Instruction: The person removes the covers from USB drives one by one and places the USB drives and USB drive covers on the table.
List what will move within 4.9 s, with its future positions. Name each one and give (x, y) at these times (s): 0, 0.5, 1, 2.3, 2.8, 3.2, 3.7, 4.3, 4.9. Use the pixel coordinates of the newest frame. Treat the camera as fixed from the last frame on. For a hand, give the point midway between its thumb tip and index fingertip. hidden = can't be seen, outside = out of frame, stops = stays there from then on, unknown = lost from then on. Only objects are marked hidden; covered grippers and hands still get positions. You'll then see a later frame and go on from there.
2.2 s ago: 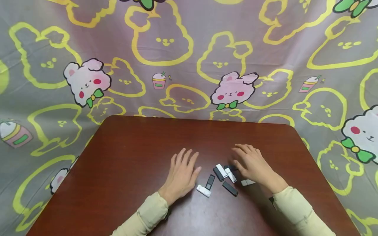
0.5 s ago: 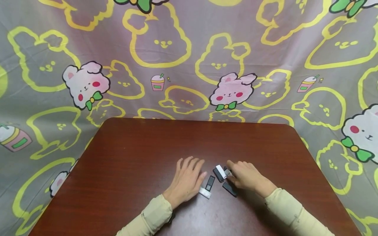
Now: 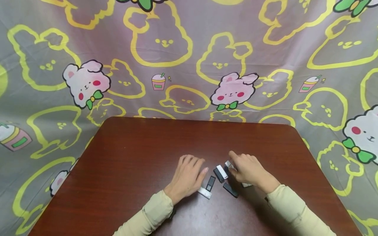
white USB drive: (230, 166) (225, 159) (220, 156) (218, 160) (218, 159) (218, 159) (218, 158) (224, 154) (232, 142)
white USB cap: (228, 163) (222, 156) (216, 152) (210, 155) (210, 155) (211, 155) (211, 154) (205, 145) hidden
left hand: (206, 166) (211, 159) (213, 155) (213, 159) (214, 160) (214, 159) (214, 159) (210, 149) (205, 147)
right hand: (231, 166) (226, 158) (220, 155) (211, 164) (211, 164) (211, 163) (211, 163) (217, 155) (231, 147)

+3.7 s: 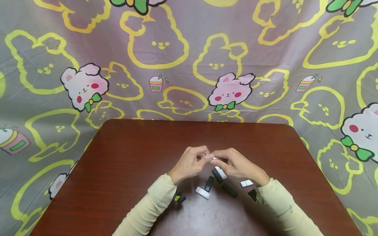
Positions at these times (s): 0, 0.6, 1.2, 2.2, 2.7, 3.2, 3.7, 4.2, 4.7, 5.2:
white USB drive: (215, 159) (221, 155) (229, 142) (247, 143) (249, 149) stops
white USB cap: (208, 155) (202, 145) hidden hidden hidden hidden (189, 142) (186, 139) (181, 141) (180, 144)
left hand: (211, 159) (207, 149) (202, 148) (197, 154) (196, 156) (195, 155) (190, 144) (186, 140) (181, 143) (180, 146)
right hand: (209, 164) (214, 155) (228, 147) (248, 146) (250, 152) (254, 149) (252, 142) (245, 147) (246, 150) (245, 152)

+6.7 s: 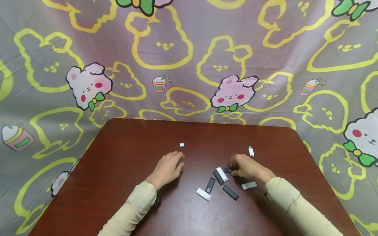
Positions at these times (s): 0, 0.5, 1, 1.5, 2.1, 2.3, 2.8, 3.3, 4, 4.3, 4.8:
black USB drive: (230, 170) (231, 160) (232, 150) (228, 147) (222, 148) (221, 150) (220, 156) (218, 159) (221, 150) (226, 140) (240, 129)
black USB cap: (226, 170) (227, 159) (227, 148) (222, 144) (217, 146) (214, 147) (213, 153) hidden hidden hidden hidden
left hand: (183, 162) (185, 162) (190, 157) (200, 153) (211, 149) (213, 149) (216, 156) (214, 160) (208, 146) (205, 145) (200, 151)
right hand: (231, 171) (231, 163) (231, 153) (226, 149) (220, 150) (217, 152) (215, 159) (214, 162) (219, 155) (227, 146) (241, 134)

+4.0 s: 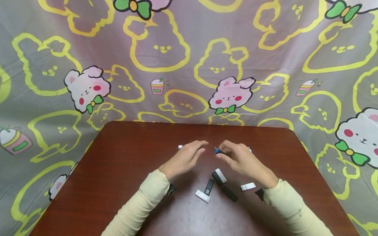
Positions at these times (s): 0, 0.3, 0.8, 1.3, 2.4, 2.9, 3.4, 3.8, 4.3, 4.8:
black USB drive: (219, 151) (224, 141) (238, 130) (243, 132) (245, 146) (244, 150) (245, 150) stops
black USB cap: hidden hidden hidden hidden (199, 150) (199, 150) (200, 151) (199, 151) (191, 141) (189, 137)
left hand: (207, 147) (203, 147) (199, 153) (198, 152) (200, 151) (201, 151) (201, 152) (201, 152) (192, 142) (190, 138)
right hand: (217, 157) (225, 147) (240, 135) (246, 138) (246, 152) (246, 156) (247, 156) (249, 156) (250, 152) (242, 147)

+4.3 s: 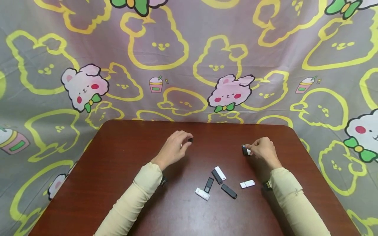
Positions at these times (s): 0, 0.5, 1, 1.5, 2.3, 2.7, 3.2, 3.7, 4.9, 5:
black USB cap: (190, 140) (188, 135) (187, 141) (185, 144) stops
white USB drive: (221, 174) (221, 174) (221, 174) (221, 174) (221, 174) (221, 174) (221, 174) (221, 174) (220, 158) (219, 157)
white USB cap: (217, 168) (217, 168) (217, 168) (217, 168) (217, 168) (217, 168) (217, 168) (217, 168) (218, 152) (217, 152)
left hand: (191, 141) (189, 136) (187, 141) (186, 145) (184, 145) (177, 141) (174, 155) (175, 164) (182, 159) (184, 159)
right hand: (249, 150) (242, 145) (235, 149) (235, 152) (236, 151) (231, 151) (224, 159) (220, 173) (218, 159) (218, 158)

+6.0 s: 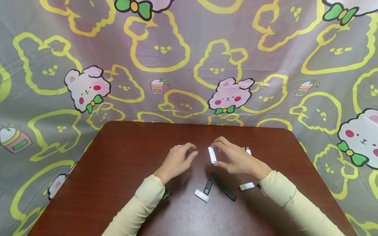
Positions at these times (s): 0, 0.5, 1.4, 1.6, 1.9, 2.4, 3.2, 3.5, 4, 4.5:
white USB drive: (213, 155) (211, 156) (208, 158) (208, 157) (209, 155) (210, 157) (215, 155) (223, 141) (239, 126) (243, 129)
white USB cap: (211, 149) (209, 149) (205, 150) (205, 149) (206, 149) (205, 154) (199, 151) (196, 148) (195, 150) (194, 151)
left hand: (197, 152) (203, 150) (208, 151) (207, 151) (209, 152) (210, 156) (205, 155) (201, 150) (202, 154) (199, 154)
right hand: (212, 157) (210, 158) (206, 158) (206, 158) (207, 157) (208, 162) (212, 158) (222, 145) (238, 131) (243, 132)

